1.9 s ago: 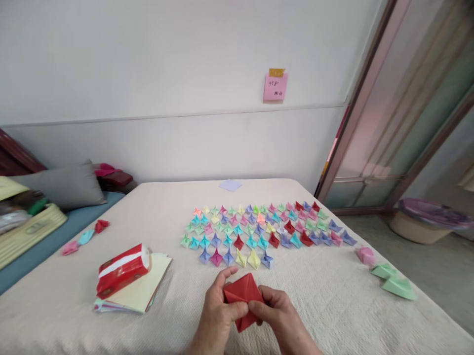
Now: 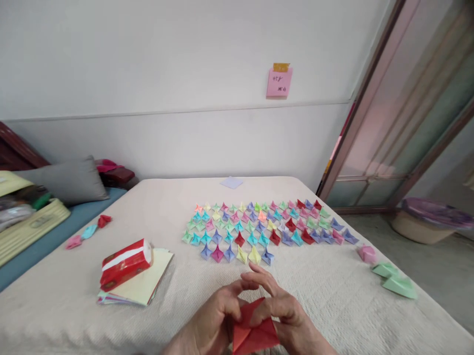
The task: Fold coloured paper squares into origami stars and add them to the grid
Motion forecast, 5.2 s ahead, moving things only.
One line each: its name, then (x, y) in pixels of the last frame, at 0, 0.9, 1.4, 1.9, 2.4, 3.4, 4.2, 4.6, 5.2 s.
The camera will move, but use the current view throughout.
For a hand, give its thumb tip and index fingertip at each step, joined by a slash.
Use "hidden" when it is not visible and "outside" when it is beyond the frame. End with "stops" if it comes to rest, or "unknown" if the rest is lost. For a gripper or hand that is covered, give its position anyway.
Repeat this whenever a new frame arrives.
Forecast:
red origami paper: (253, 329) (251, 299) (254, 304) (250, 303) (251, 307) (252, 313) (248, 309) (248, 303) (247, 304)
left hand: (245, 322)/(261, 287) (246, 292)/(250, 300) (239, 300)/(250, 301) (245, 293)/(245, 279) (250, 297)/(254, 301) (245, 286)/(242, 307) (248, 293)/(245, 305) (250, 296)/(251, 308) (246, 295)/(244, 305)
right hand: (249, 323)/(249, 327) (258, 293)/(256, 300) (267, 302)/(258, 305) (263, 294)/(260, 310) (252, 305)/(250, 313) (252, 301)/(258, 312) (251, 300)/(260, 303) (253, 298)/(258, 298) (259, 286)/(259, 304)

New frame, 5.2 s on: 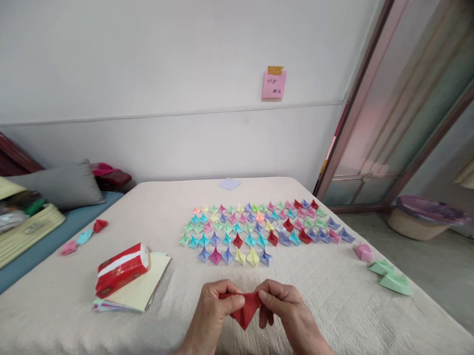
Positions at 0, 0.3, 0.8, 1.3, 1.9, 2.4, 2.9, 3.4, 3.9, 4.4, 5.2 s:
red origami paper: (245, 307) (245, 298) (244, 293) (248, 291) (249, 292) (247, 298) (248, 302) (251, 302) (247, 299) (247, 296) (247, 291)
left hand: (244, 297)/(242, 307) (242, 290)/(243, 303) (239, 286)/(240, 293) (237, 298)/(239, 286) (240, 294)/(246, 294) (243, 295)/(251, 299) (250, 297)/(251, 308) (242, 300)/(245, 302) (246, 307)/(243, 299) (246, 297)/(249, 290) (240, 291)/(245, 293)
right hand: (256, 288)/(257, 306) (242, 296)/(242, 310) (240, 299)/(242, 312) (250, 296)/(252, 310) (248, 297)/(251, 312) (256, 287)/(254, 305) (249, 305)/(251, 298) (258, 295)/(258, 307) (250, 299)/(258, 300) (250, 293)/(253, 296) (257, 297)/(253, 299)

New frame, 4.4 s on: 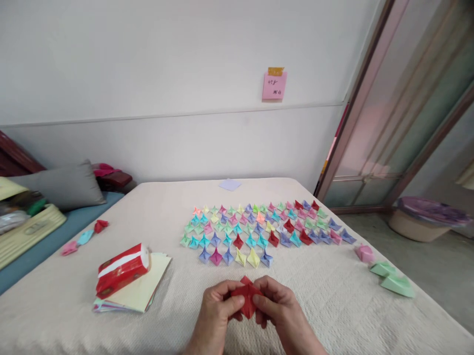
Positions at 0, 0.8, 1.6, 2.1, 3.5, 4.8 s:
left hand: (246, 298)/(249, 291) (240, 292)/(245, 294) (251, 296)/(252, 295) (246, 304)/(245, 312) (247, 302)/(239, 294) (243, 291)/(236, 279)
right hand: (251, 294)/(253, 297) (258, 298)/(254, 300) (251, 297)/(247, 297) (255, 313)/(252, 315) (258, 306)/(257, 291) (246, 300)/(253, 312)

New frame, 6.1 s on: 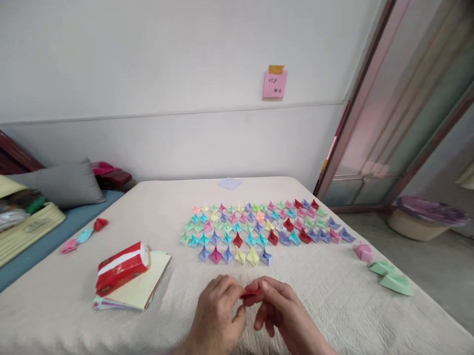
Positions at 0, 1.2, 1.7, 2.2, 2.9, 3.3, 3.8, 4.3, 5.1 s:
red origami paper: (252, 294) (251, 293) (245, 293) (247, 299) (250, 306) (248, 299) (247, 297) (246, 299) (248, 309)
left hand: (236, 306)/(249, 301) (253, 310)/(256, 305) (244, 289)/(241, 293) (244, 298)/(245, 293) (236, 294)/(248, 303) (250, 300)/(247, 296) (244, 293)/(245, 302) (251, 300)/(248, 310) (247, 295)/(243, 308)
right hand: (259, 277)/(249, 293) (251, 285)/(260, 306) (249, 294)/(252, 297) (252, 298)/(251, 295) (262, 306)/(257, 318) (264, 306)/(254, 313) (260, 303)/(259, 304) (249, 301)/(247, 311) (252, 302)/(255, 324)

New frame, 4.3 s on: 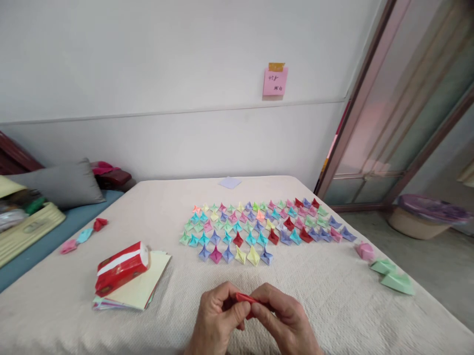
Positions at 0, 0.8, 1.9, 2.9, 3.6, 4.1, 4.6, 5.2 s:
red origami paper: (247, 300) (249, 310) (248, 296) (249, 298) (250, 302) (249, 299) (245, 295) (245, 293)
left hand: (251, 300)/(249, 311) (247, 295)/(244, 308) (253, 306)/(249, 321) (244, 310)/(244, 324) (249, 294)/(251, 296) (247, 294)/(246, 301) (245, 290)/(241, 298) (251, 307)/(246, 290)
right hand: (250, 301)/(247, 312) (253, 303)/(256, 325) (251, 293)/(253, 304) (256, 304)/(259, 303) (252, 297)/(254, 310) (255, 296)/(255, 301) (249, 307)/(254, 298) (249, 301)/(256, 294)

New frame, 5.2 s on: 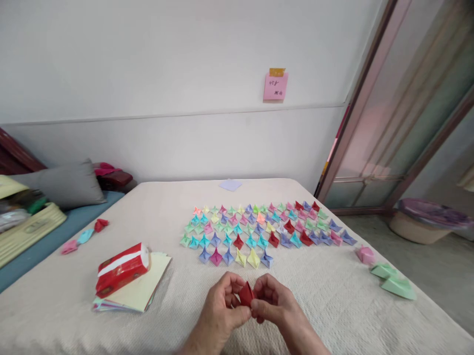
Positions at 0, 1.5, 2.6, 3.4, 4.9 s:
red origami paper: (246, 295) (248, 294) (247, 312) (251, 303) (247, 295)
left hand: (252, 309)/(247, 292) (247, 306)/(246, 307) (249, 296)/(246, 304) (253, 304)/(252, 301) (249, 296)/(249, 307)
right hand: (249, 303)/(257, 296) (254, 303)/(254, 310) (244, 304)/(250, 312) (250, 302)/(255, 304) (256, 311)/(252, 316)

